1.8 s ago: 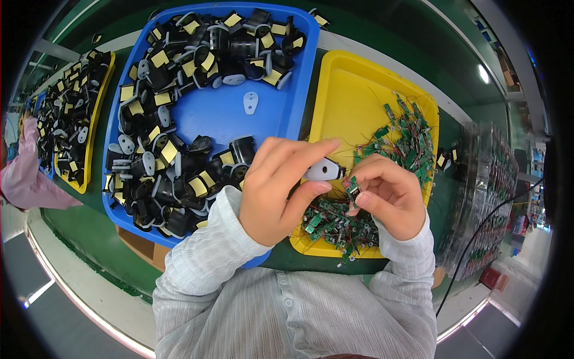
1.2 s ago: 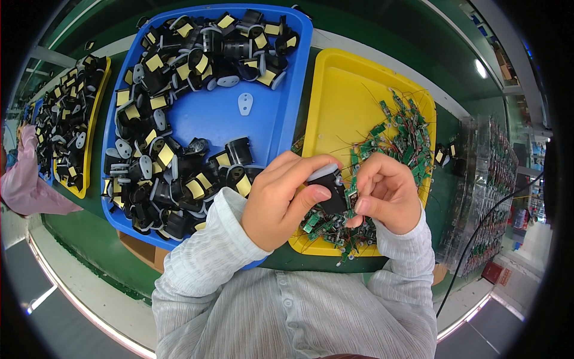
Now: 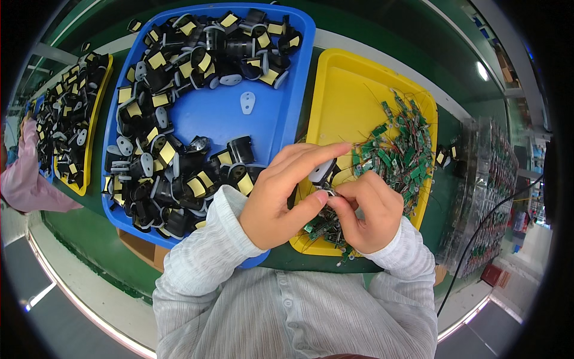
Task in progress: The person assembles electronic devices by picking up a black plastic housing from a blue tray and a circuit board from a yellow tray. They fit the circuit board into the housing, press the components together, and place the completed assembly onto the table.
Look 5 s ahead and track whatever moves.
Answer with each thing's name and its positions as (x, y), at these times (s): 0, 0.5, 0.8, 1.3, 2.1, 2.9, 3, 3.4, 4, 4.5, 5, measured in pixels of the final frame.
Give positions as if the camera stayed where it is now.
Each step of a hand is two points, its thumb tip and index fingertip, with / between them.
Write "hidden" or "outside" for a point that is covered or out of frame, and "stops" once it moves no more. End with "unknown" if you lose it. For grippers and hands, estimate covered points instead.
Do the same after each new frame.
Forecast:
black plastic housing with grey cap: (324, 174) (324, 179) (321, 187) (326, 178) (347, 23) (360, 34) stops
black plastic housing with grey cap: hidden hidden hidden hidden hidden (234, 88) (244, 93) (267, 119) (301, 134) (330, 166) (332, 161)
green circuit board with wires: hidden hidden hidden hidden hidden hidden hidden hidden (395, 115) (350, 169) (360, 171)
left hand: (321, 198)/(339, 145) (320, 203)/(341, 151) (324, 209)/(335, 164) (329, 202)/(337, 152) (269, 117)/(249, 93) (247, 90)/(240, 80) (258, 100)/(247, 76) (280, 130)/(271, 104) (301, 157)/(301, 129) (324, 187)/(326, 155) (327, 189)/(325, 161)
right hand: (333, 198)/(341, 192) (333, 205)/(341, 198) (331, 207)/(335, 198) (334, 204)/(338, 194) (380, 46)/(380, 41) (415, 118)/(416, 110) (414, 129)/(415, 120) (404, 116)/(392, 112) (395, 117)/(399, 114) (345, 177)/(355, 163) (354, 176)/(364, 166)

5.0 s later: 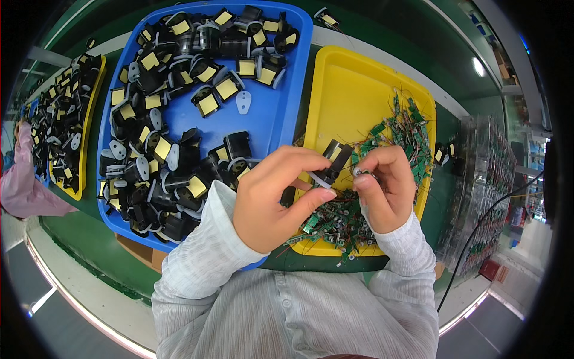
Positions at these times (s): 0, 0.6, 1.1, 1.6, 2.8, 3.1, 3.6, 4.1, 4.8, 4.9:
black plastic housing with grey cap: (332, 162) (343, 155) (341, 168) (349, 168) (341, 178) (353, 195) (347, 197) (345, 185) (339, 188) (338, 189)
green circuit board with wires: (361, 172) (349, 187) (360, 197) (351, 193) (351, 198) (356, 203) (349, 201) (338, 196) (332, 192) (332, 191)
left hand: (328, 192)/(325, 163) (329, 195)/(330, 170) (323, 202)/(334, 185) (327, 199)/(335, 178) (323, 192)/(325, 159) (331, 198)/(333, 167) (333, 204)/(333, 169) (339, 207)/(341, 156) (317, 198)/(341, 147) (318, 196)/(339, 148)
right hand: (355, 177)/(365, 167) (343, 191)/(351, 184) (339, 196)/(354, 192) (337, 196)/(349, 187) (356, 202)/(355, 191) (363, 205)/(363, 188) (353, 207)/(355, 193) (339, 206)/(348, 203) (336, 203)/(341, 200) (335, 204)/(340, 200)

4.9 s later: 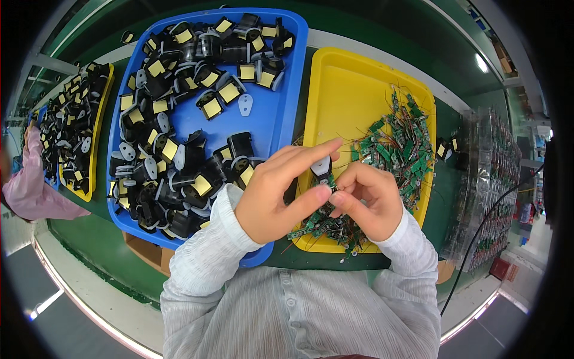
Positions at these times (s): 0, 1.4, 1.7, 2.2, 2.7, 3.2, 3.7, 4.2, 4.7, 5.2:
black plastic housing with grey cap: (322, 170) (341, 29) stops
black plastic housing with grey cap: hidden hidden (264, 129) (279, 137) (325, 158) (329, 156) (329, 158) (330, 161) (309, 167) (322, 182)
green circuit board with wires: hidden hidden hidden (333, 157) (350, 172) (352, 185) (358, 192) (359, 191) (338, 186) (344, 192)
left hand: (316, 189)/(335, 142) (254, 103)/(237, 98) (284, 133)/(262, 114) (293, 152)/(280, 135) (321, 186)/(327, 160) (329, 196)/(333, 171) (327, 198)/(332, 181) (332, 203)/(335, 184) (311, 176)/(320, 142) (328, 185)/(329, 156)
right hand: (334, 197)/(338, 194) (385, 63)/(380, 50) (334, 169)/(342, 161) (341, 162)/(345, 154) (350, 175)/(352, 171) (339, 187)/(352, 182) (336, 194)/(361, 194) (336, 195)/(355, 192) (345, 193)/(340, 185) (350, 194)/(354, 182)

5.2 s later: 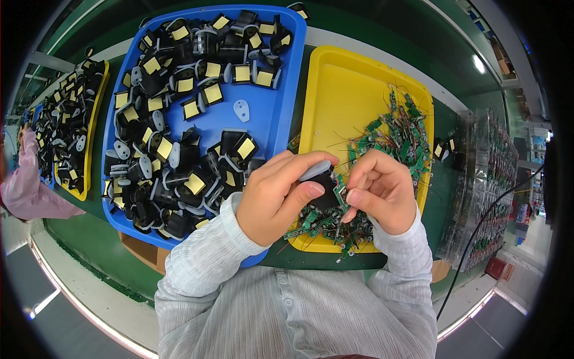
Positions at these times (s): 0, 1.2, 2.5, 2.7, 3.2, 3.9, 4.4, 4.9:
black plastic housing with grey cap: (320, 184) (325, 189) (301, 166) (340, 51) (345, 28) (323, 26) stops
green circuit board with wires: (341, 193) (344, 198) (327, 174) hidden hidden hidden hidden hidden
black plastic housing with grey cap: hidden hidden hidden hidden hidden (234, 115) (290, 148) (323, 164)
green circuit board with wires: (281, 215) (281, 215) (281, 215) (281, 215) (281, 215) (283, 219) (351, 156) (353, 168)
left hand: (326, 186)/(326, 156) (331, 197)/(329, 167) (313, 182)/(316, 136) (258, 134)/(247, 112) (233, 144)/(228, 126) (243, 123)/(226, 107) (291, 156)/(282, 137) (321, 181)/(319, 157)
right hand: (347, 195)/(351, 183) (350, 201)/(351, 186) (335, 180)/(334, 167) (358, 69)/(358, 62) (358, 43)/(355, 29) (291, 233)/(291, 210) (363, 163)/(363, 154) (350, 170)/(355, 160)

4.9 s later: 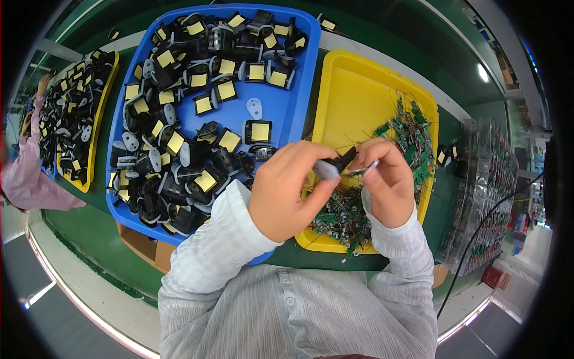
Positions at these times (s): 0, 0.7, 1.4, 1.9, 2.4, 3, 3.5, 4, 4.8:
black plastic housing with grey cap: (335, 164) (350, 166) (356, 169) (356, 173) (355, 181) (354, 170) (350, 170) (340, 182) (346, 192)
green circuit board with wires: (363, 169) (360, 178) (362, 193) (363, 200) (364, 205) (343, 192) (342, 200) (363, 198) (359, 204)
left hand: (332, 181)/(331, 157) (340, 193)/(338, 168) (344, 206)/(341, 178) (339, 209)/(342, 187) (336, 216)/(345, 199) (331, 185)/(339, 170) (327, 187)/(332, 173) (333, 198)/(337, 163) (338, 202)/(340, 170)
right hand: (361, 171)/(365, 162) (359, 187)/(369, 164) (348, 197)/(364, 188) (346, 205)/(366, 195) (343, 208)/(355, 200) (340, 203)/(344, 191) (342, 211)/(340, 193) (363, 207)/(364, 193) (363, 206)/(366, 192)

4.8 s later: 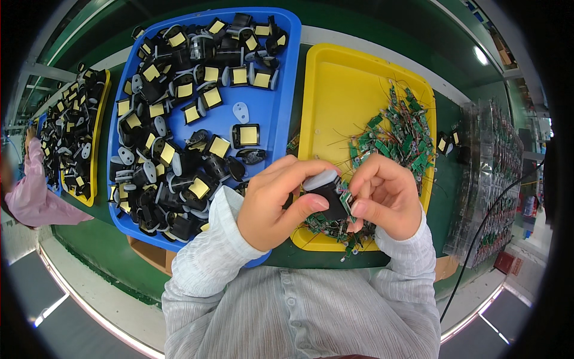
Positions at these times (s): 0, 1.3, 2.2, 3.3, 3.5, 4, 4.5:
black plastic housing with grey cap: (326, 193) (312, 183) (311, 184) (338, 21) stops
green circuit board with wires: (347, 203) (326, 199) hidden hidden hidden hidden hidden
black plastic housing with grey cap: (247, 136) (247, 136) (247, 136) (273, 137) (289, 144) (319, 161) (330, 165)
green circuit board with wires: hidden hidden hidden hidden hidden (376, 140) (358, 175)
left hand: (327, 202)/(327, 168) (300, 193)/(331, 154) (329, 206)/(332, 162) (278, 156)/(266, 138) (290, 163)/(281, 144) (317, 183)/(310, 159) (326, 191)/(322, 166)
right hand: (352, 205)/(355, 190) (331, 208)/(336, 199) (328, 203)/(333, 194) (383, 144)/(390, 133) (384, 153)/(392, 141) (366, 168)/(380, 151) (358, 179)/(361, 167)

